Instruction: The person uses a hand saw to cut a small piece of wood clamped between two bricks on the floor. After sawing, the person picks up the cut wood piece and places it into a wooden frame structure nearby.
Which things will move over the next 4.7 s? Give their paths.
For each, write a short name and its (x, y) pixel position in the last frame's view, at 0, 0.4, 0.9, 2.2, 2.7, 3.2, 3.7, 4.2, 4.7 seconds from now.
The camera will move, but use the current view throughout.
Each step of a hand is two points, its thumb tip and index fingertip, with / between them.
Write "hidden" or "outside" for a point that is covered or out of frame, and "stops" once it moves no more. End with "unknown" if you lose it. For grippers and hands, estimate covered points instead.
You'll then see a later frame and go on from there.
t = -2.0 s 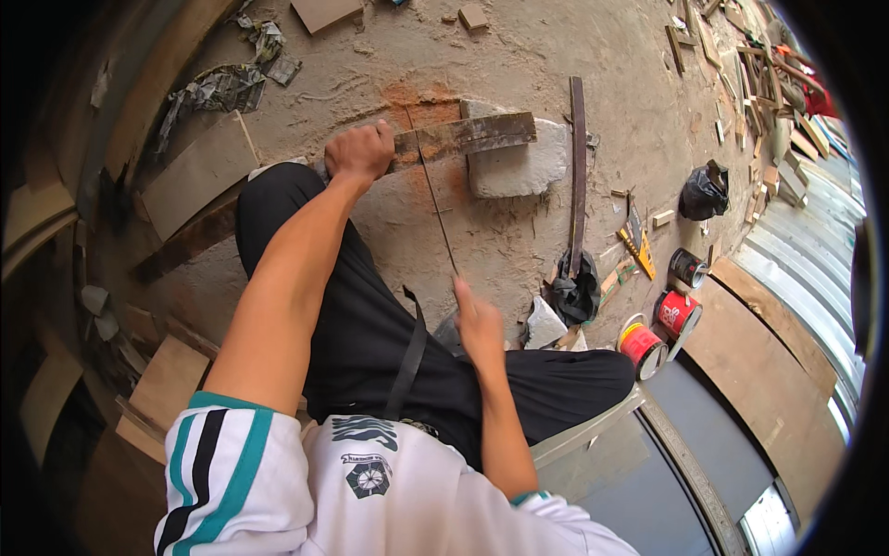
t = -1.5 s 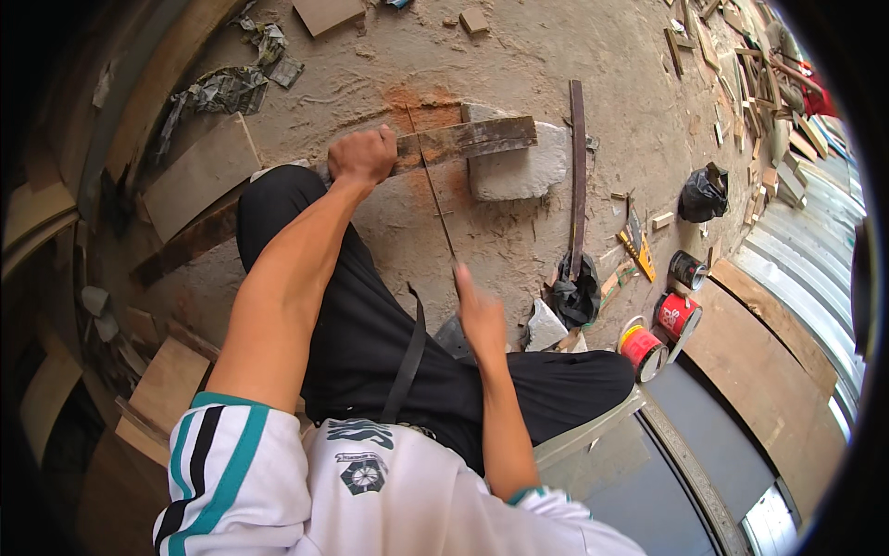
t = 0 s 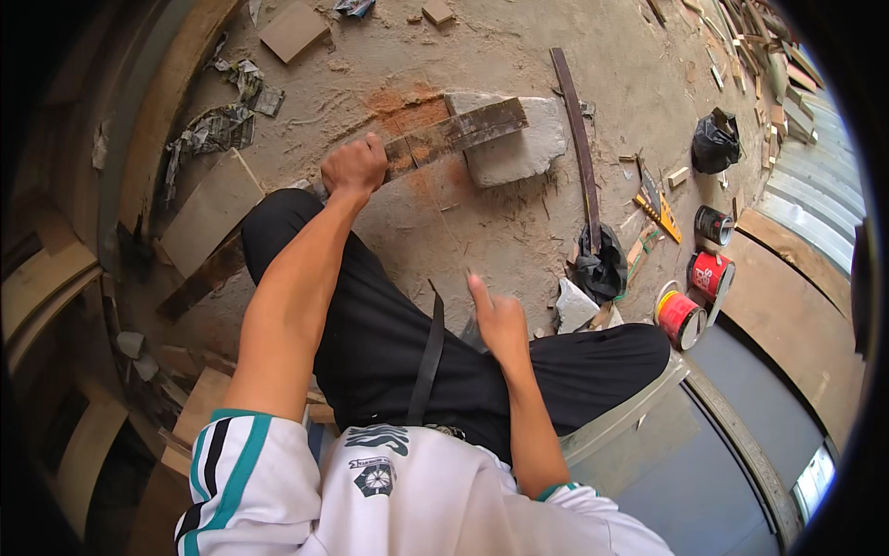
hand saw with wooden handle: (458, 257) (444, 208) (434, 209) (446, 240) (455, 266) (441, 223) (472, 264) (449, 215) (472, 259)
left hand: (373, 137)/(365, 163) (377, 133)/(366, 158) (379, 143)/(370, 163) (394, 181)/(376, 156) (388, 182)/(372, 159) (389, 174)/(373, 145) (384, 167)/(365, 139) stops
right hand: (470, 272)/(476, 305) (462, 242)/(471, 278) (448, 236)/(453, 273) (460, 289)/(465, 301) (467, 308)/(471, 322) (452, 266)/(462, 280) (490, 316)/(494, 323) (471, 273)/(474, 277) (492, 307)/(497, 314)

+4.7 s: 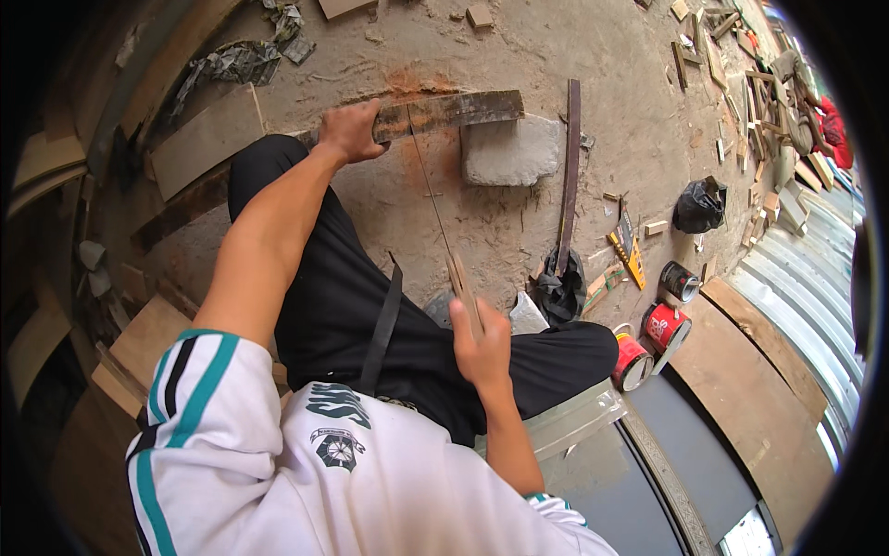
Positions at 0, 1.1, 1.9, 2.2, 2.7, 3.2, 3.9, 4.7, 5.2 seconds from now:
hand saw with wooden handle: (444, 239) (439, 244) (442, 231) (447, 255) (439, 224) (431, 181) (438, 218) (440, 259) (432, 226)
right hand: (452, 288)/(455, 298) (442, 283)/(443, 293) (447, 280)/(447, 286) (454, 300)/(453, 306) (445, 269)/(445, 278) (438, 234)/(438, 243) (443, 254)/(454, 285) (440, 314)/(448, 314) (431, 277)/(440, 290)

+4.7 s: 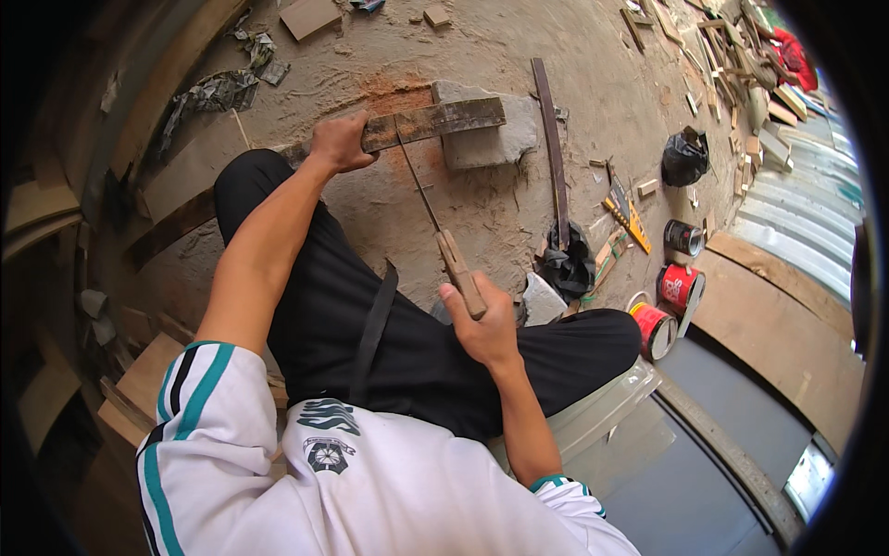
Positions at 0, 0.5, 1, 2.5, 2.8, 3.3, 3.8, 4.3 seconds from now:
hand saw with wooden handle: (438, 229) (423, 197) (428, 230) (420, 197) (418, 185) (427, 219) (424, 208) (427, 210)
left hand: (372, 153)/(356, 125) (374, 154)/(362, 125) (367, 160)/(358, 125) (369, 155)/(359, 119) (370, 156)/(360, 124) (368, 149)/(359, 115) (366, 150)/(358, 114) (366, 148)/(359, 107)
right hand: (448, 285)/(456, 287) (431, 246)/(443, 262) (433, 273)/(442, 283) (429, 254)/(434, 258) (429, 253)/(436, 257) (437, 266)/(440, 271) (433, 256)/(437, 257) (436, 268)/(441, 269)

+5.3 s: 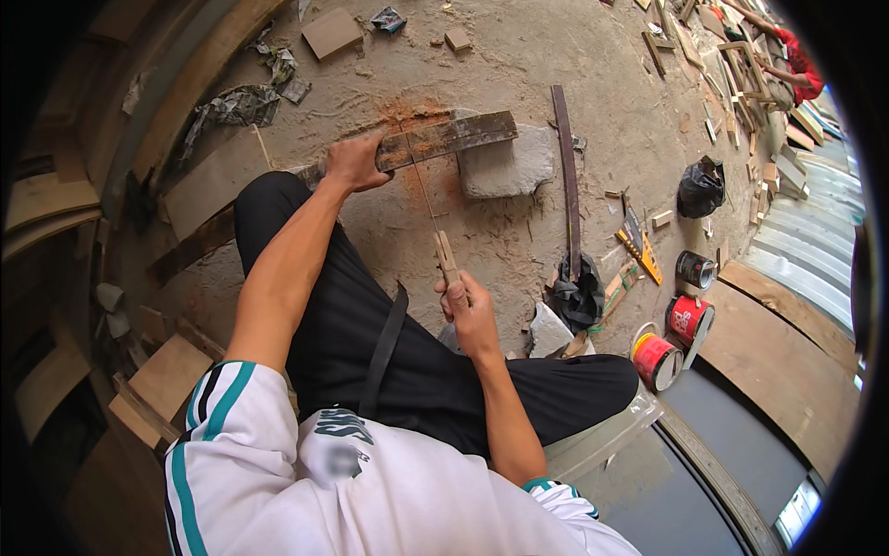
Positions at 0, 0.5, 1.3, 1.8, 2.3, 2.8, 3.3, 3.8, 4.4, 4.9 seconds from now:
hand saw with wooden handle: (436, 229) (449, 249) (439, 219) (449, 260) (435, 215) (442, 242) (441, 236) (433, 213) (439, 235) (431, 207)
right hand: (444, 281)/(446, 299) (465, 305)/(467, 323) (458, 271)/(456, 287) (463, 296)/(462, 311) (453, 262)/(452, 279) (452, 278)/(452, 292) (450, 274)/(448, 288) (445, 262)/(446, 279) (451, 274)/(451, 289) (442, 243)/(439, 255)

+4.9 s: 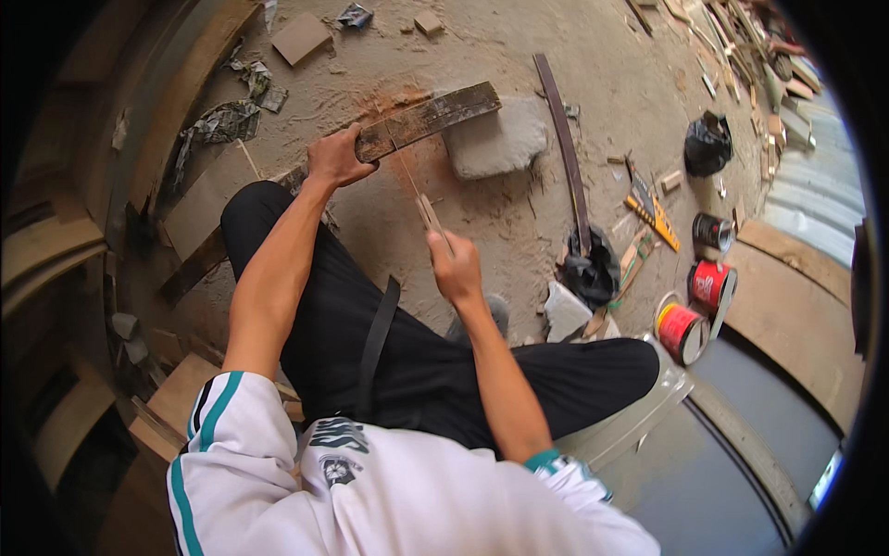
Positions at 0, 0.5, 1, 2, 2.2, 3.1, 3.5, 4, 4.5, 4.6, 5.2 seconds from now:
hand saw with wooden handle: (418, 195) (412, 184) (411, 181) (418, 199) (416, 173) (430, 195) (496, 175) (549, 99) (526, 49) (511, 62) (359, 56)
long dark wooden plank: (371, 143) (371, 136) (375, 134) (367, 138) (364, 125) (270, 182) (247, 187) (260, 211) (260, 211) (260, 211) (247, 241)
short dark wood block: hidden hidden hidden hidden hidden (446, 115) (446, 115) (442, 106) (422, 117) (408, 128) (388, 208)
left hand: (370, 161)/(357, 130) (369, 163)/(350, 133) (371, 157)/(344, 137) (372, 163)/(352, 139) (369, 153)/(352, 126) (373, 149)/(357, 121) (394, 123)/(374, 91) (442, 137)/(408, 91) (430, 145)/(403, 110) (423, 154)/(393, 125) (402, 231)/(365, 203)
right hand: (434, 229)/(434, 242) (423, 221)/(421, 234) (422, 210)/(428, 246) (427, 218)/(437, 250) (427, 192)/(438, 226) (451, 222)/(460, 258) (543, 227)/(542, 272) (566, 142)/(584, 165) (558, 83)/(569, 115) (544, 94)/(550, 125) (348, 109)/(382, 92)

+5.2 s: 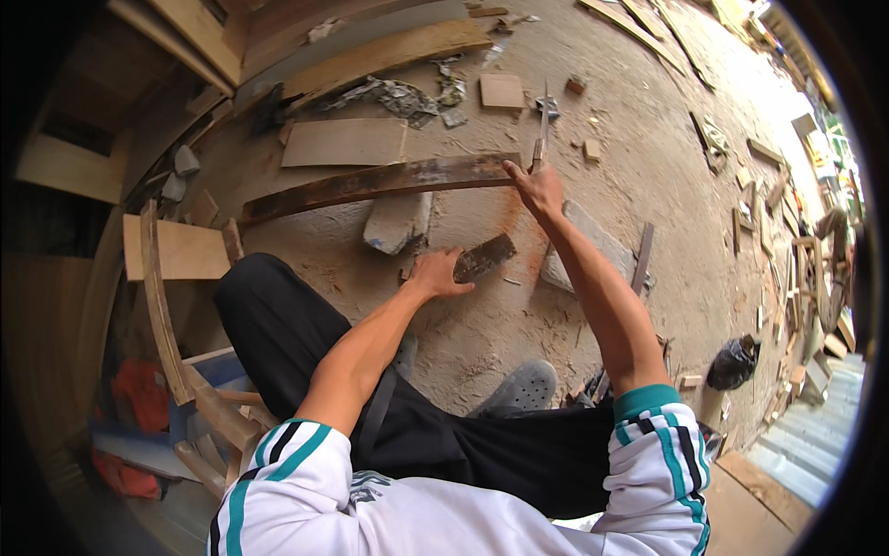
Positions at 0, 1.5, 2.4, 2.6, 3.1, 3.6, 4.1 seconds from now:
hand saw with wooden handle: (542, 136) (587, 132) (456, 170) (471, 178) (481, 160) (499, 168) (479, 226)
long dark wooden plank: (382, 181) (427, 145) (434, 141) stops
short dark wood block: (472, 263) (409, 181) (384, 195) (398, 193) (418, 207) (420, 208) (415, 203)
left hand: (470, 287)/(457, 245) (399, 170)/(422, 176) (387, 194)/(401, 187) (383, 189)/(383, 201) (408, 213)/(352, 223) (457, 230)/(445, 186) (437, 206)/(423, 182)
right hand: (508, 166)/(535, 174) (562, 132)/(573, 144) (416, 214)/(442, 212) (424, 213)/(450, 208) (450, 222)/(467, 200) (479, 224)/(491, 205) (472, 273)/(479, 269)

